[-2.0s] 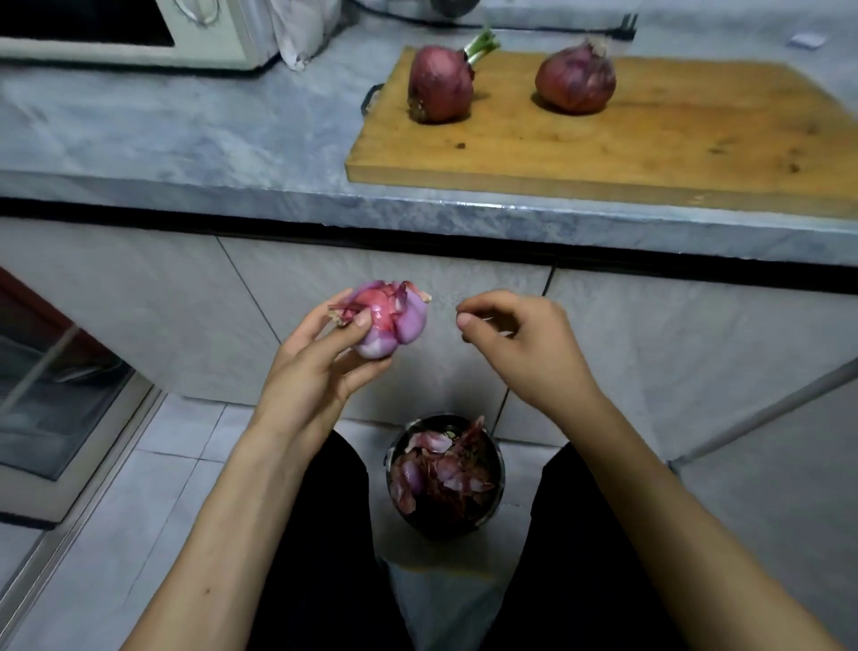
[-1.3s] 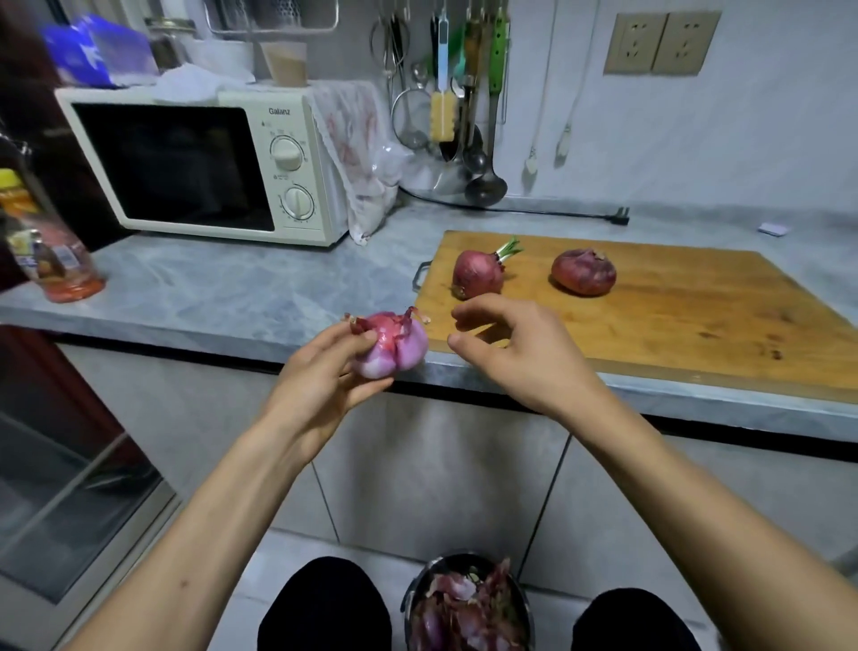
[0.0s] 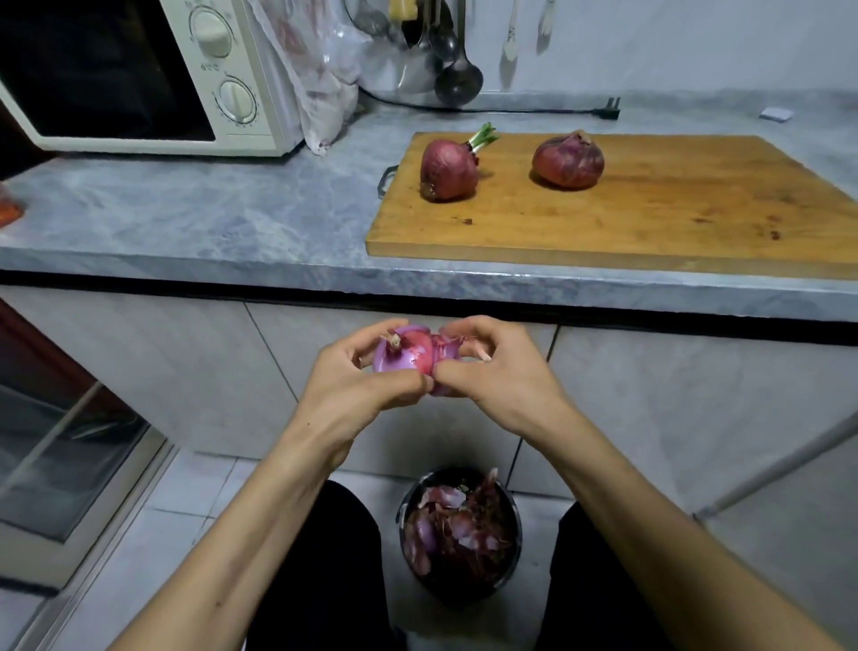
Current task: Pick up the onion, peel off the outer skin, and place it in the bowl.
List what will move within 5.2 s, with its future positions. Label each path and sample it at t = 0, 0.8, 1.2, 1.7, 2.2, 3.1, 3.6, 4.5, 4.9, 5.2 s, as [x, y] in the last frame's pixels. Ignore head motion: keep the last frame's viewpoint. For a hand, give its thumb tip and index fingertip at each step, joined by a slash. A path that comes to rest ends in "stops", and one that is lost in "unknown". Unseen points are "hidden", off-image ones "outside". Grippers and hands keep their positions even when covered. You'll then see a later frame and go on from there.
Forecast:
larger purple onion bulb with roots: [405, 353] [372, 359] [368, 368] [400, 432] [439, 452] [432, 437] [430, 466] [436, 462] stops
smaller purple onion bulb with long thin tip: [448, 354] [452, 359] [448, 351] [467, 393] [476, 416] [454, 410] [465, 416] [461, 437] [451, 427] [452, 432]
left hand: [425, 390]/[416, 331] [371, 375]/[391, 351] [382, 394]/[377, 358] [418, 394]/[414, 403] [471, 424]/[477, 420] [449, 428]/[447, 396] [468, 425]/[474, 393] [465, 461]/[487, 400] [462, 446]/[464, 415] [461, 455]/[465, 420]
right hand: [430, 378]/[434, 338] [457, 365]/[444, 343] [455, 357]/[444, 313] [473, 385]/[471, 375] [486, 404]/[480, 403] [472, 412]/[469, 415] [474, 421]/[471, 425] [477, 449]/[473, 452] [470, 440]/[468, 441] [469, 442]/[472, 446]

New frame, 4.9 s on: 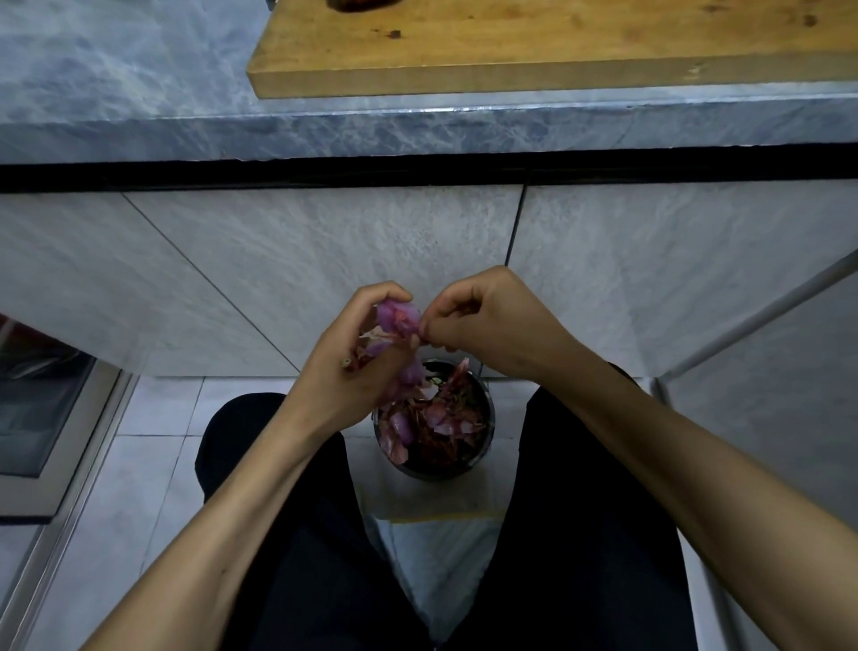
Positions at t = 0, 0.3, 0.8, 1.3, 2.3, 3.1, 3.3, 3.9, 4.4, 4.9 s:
larger purple onion bulb with roots: [389, 362] [382, 360] [389, 368] [370, 369] [393, 397] [400, 403] [399, 402] [396, 405] stops
smaller purple onion bulb with long thin tip: [398, 319] [398, 325] [390, 323] [372, 314] [403, 365] [414, 367] [415, 364] [415, 375] stops
left hand: [414, 340]/[412, 303] [409, 349]/[412, 309] [401, 339]/[394, 307] [369, 317]/[357, 302] [405, 375]/[414, 357] [406, 384]/[410, 339] [404, 385]/[409, 344] [417, 404]/[416, 355] [409, 397]/[418, 360] [416, 404]/[416, 355]
right hand: [422, 331]/[419, 333] [420, 334]/[424, 338] [428, 319]/[421, 331] [453, 305]/[443, 310] [463, 365]/[465, 380] [436, 370]/[429, 361] [435, 367]/[429, 361] [427, 378]/[425, 380] [427, 372]/[425, 375] [420, 389]/[426, 383]

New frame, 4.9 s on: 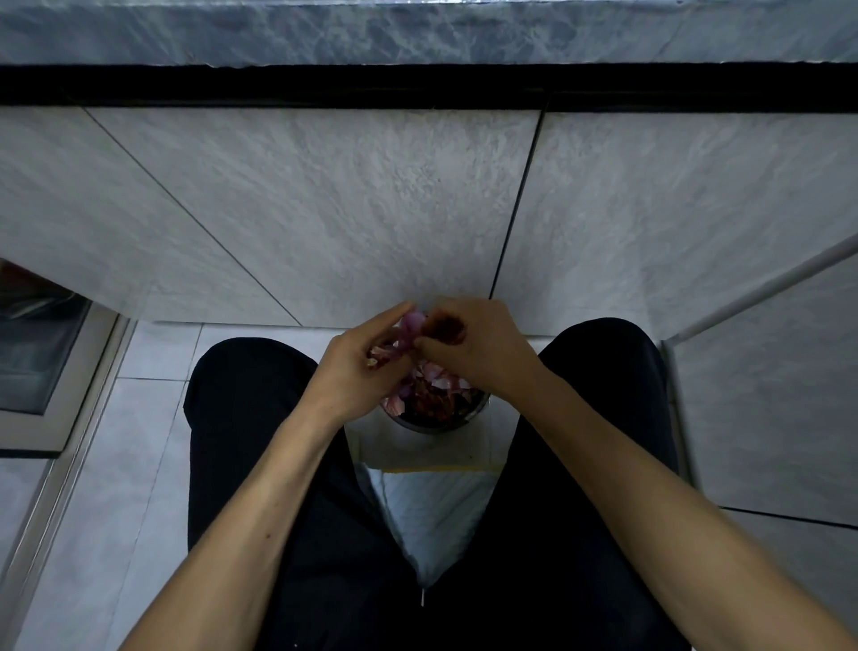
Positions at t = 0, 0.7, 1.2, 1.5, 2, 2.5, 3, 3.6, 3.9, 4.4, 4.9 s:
larger purple onion bulb with roots: [386, 357] [389, 373] [383, 367] [381, 366] [369, 352] [366, 359] [377, 368] [386, 371] [383, 363] [378, 362] [376, 372]
smaller purple onion bulb with long thin tip: [412, 326] [412, 332] [406, 314] [399, 310] [382, 295] [382, 306] [396, 316] [415, 316] [394, 310] [400, 318] [407, 319]
left hand: [411, 356]/[413, 304] [398, 346]/[417, 311] [398, 329]/[412, 303] [396, 326]/[404, 298] [380, 305]/[389, 284] [378, 314]/[384, 295] [391, 323]/[396, 298] [403, 336]/[412, 310] [398, 326]/[405, 302] stops
right hand: [415, 340]/[422, 334] [424, 325]/[428, 337] [443, 304]/[441, 315] [449, 300]/[453, 311] [453, 297]/[456, 311] [438, 336]/[455, 338] [414, 311]/[408, 291] [419, 315]/[418, 291] [411, 309]/[410, 298] [424, 299]/[416, 298] [439, 298]/[430, 304]

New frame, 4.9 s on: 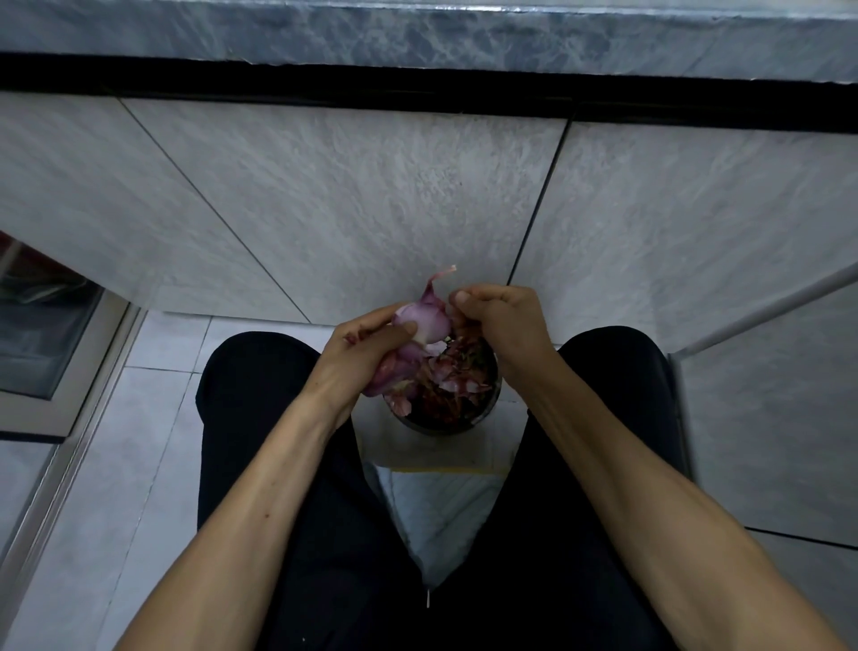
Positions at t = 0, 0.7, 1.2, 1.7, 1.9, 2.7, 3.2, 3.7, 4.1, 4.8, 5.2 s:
larger purple onion bulb with roots: [391, 370] [385, 340] [381, 342] [387, 366] [388, 365] [395, 366] [396, 372] [384, 354] [383, 355] [304, 274] [201, 195]
smaller purple onion bulb with long thin tip: [424, 319] [413, 313] [414, 316] [422, 323] [423, 317] [424, 318] [430, 324] [396, 300] [397, 303] [375, 197] outside
left hand: [410, 327]/[422, 308] [411, 326]/[406, 294] [412, 320]/[417, 304] [404, 324]/[417, 305] [404, 320]/[417, 298] [405, 321]/[417, 302] [421, 329]/[433, 302] [390, 310]/[395, 289] [391, 309]/[396, 291] [289, 206]/[305, 195] [167, 119]/[196, 120]
right hand: [456, 300]/[447, 305] [443, 311]/[432, 316] [445, 313]/[442, 327] [447, 319]/[444, 322] [455, 313]/[449, 319] [449, 304]/[443, 294] [459, 303]/[447, 307] [468, 324]/[475, 343] [450, 310]/[459, 334] [394, 158]/[384, 161] outside

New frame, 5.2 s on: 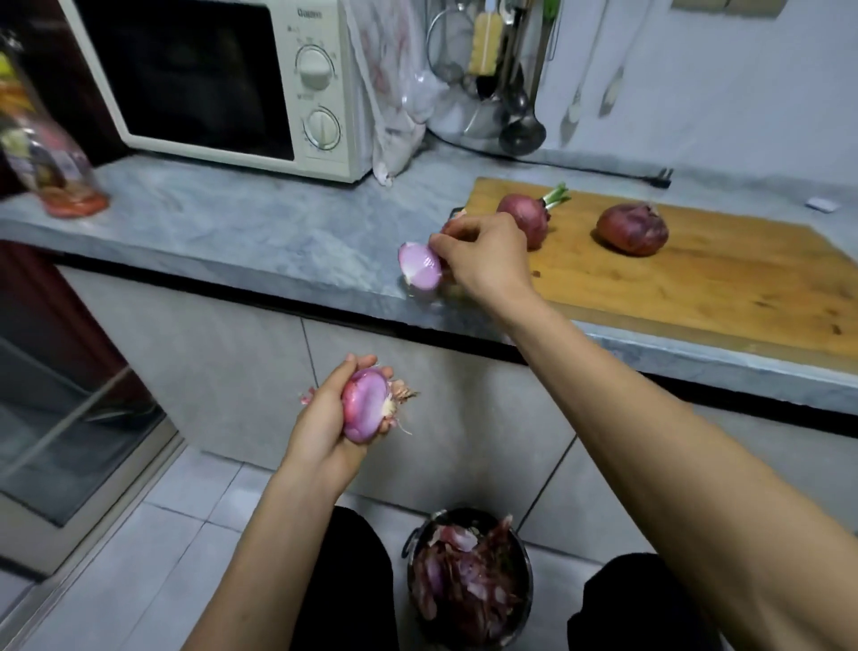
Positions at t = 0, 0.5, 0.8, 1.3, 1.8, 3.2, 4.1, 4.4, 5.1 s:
larger purple onion bulb with roots: [366, 404] [359, 384] [401, 384] [475, 424] [490, 448] [479, 459] [483, 463] [479, 466] [477, 473]
smaller purple onion bulb with long thin tip: [420, 266] [405, 250] stops
left hand: [361, 356]/[380, 361] [358, 343]/[374, 349] [399, 385]/[403, 345] [475, 413]/[456, 399] [492, 484]/[472, 416] [489, 500]/[460, 428] [497, 504]/[463, 435] [495, 506]/[461, 439] [492, 511]/[460, 449]
right hand: [434, 236]/[433, 248] [428, 234]/[429, 245] [445, 319]/[440, 321] [494, 432]/[494, 397] [504, 466]/[512, 426] [503, 477]/[500, 494] [512, 495]/[506, 499] [505, 489]/[502, 498] [509, 502]/[502, 507]

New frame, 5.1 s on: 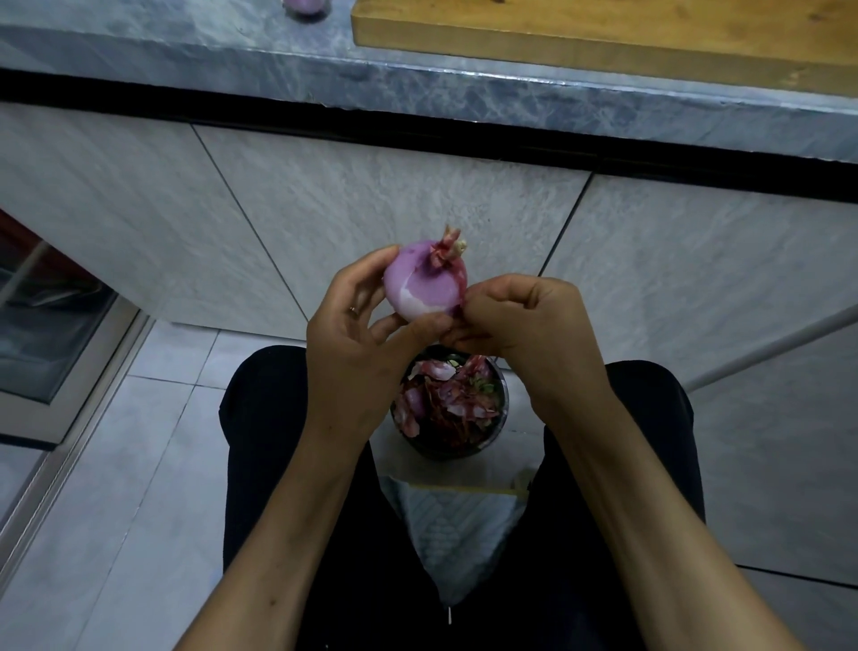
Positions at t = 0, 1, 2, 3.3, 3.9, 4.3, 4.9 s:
larger purple onion bulb with roots: [425, 281] [428, 293] [434, 326] [432, 333] [436, 330] [419, 334] [428, 343]
thin pink piece of onion skin: hidden hidden hidden hidden [475, 321] [492, 320] [458, 366]
left hand: [444, 320]/[403, 255] [433, 305]/[397, 264] [441, 341]/[430, 306] [441, 346]/[451, 319] [430, 339]/[463, 323] [405, 343]/[431, 324] [419, 345]/[424, 337]
right hand: [465, 309]/[455, 314] [476, 314]/[466, 310] [466, 340]/[462, 345] [469, 332]/[462, 341] [469, 323]/[474, 332] [499, 312]/[503, 326] [472, 347]/[487, 354]

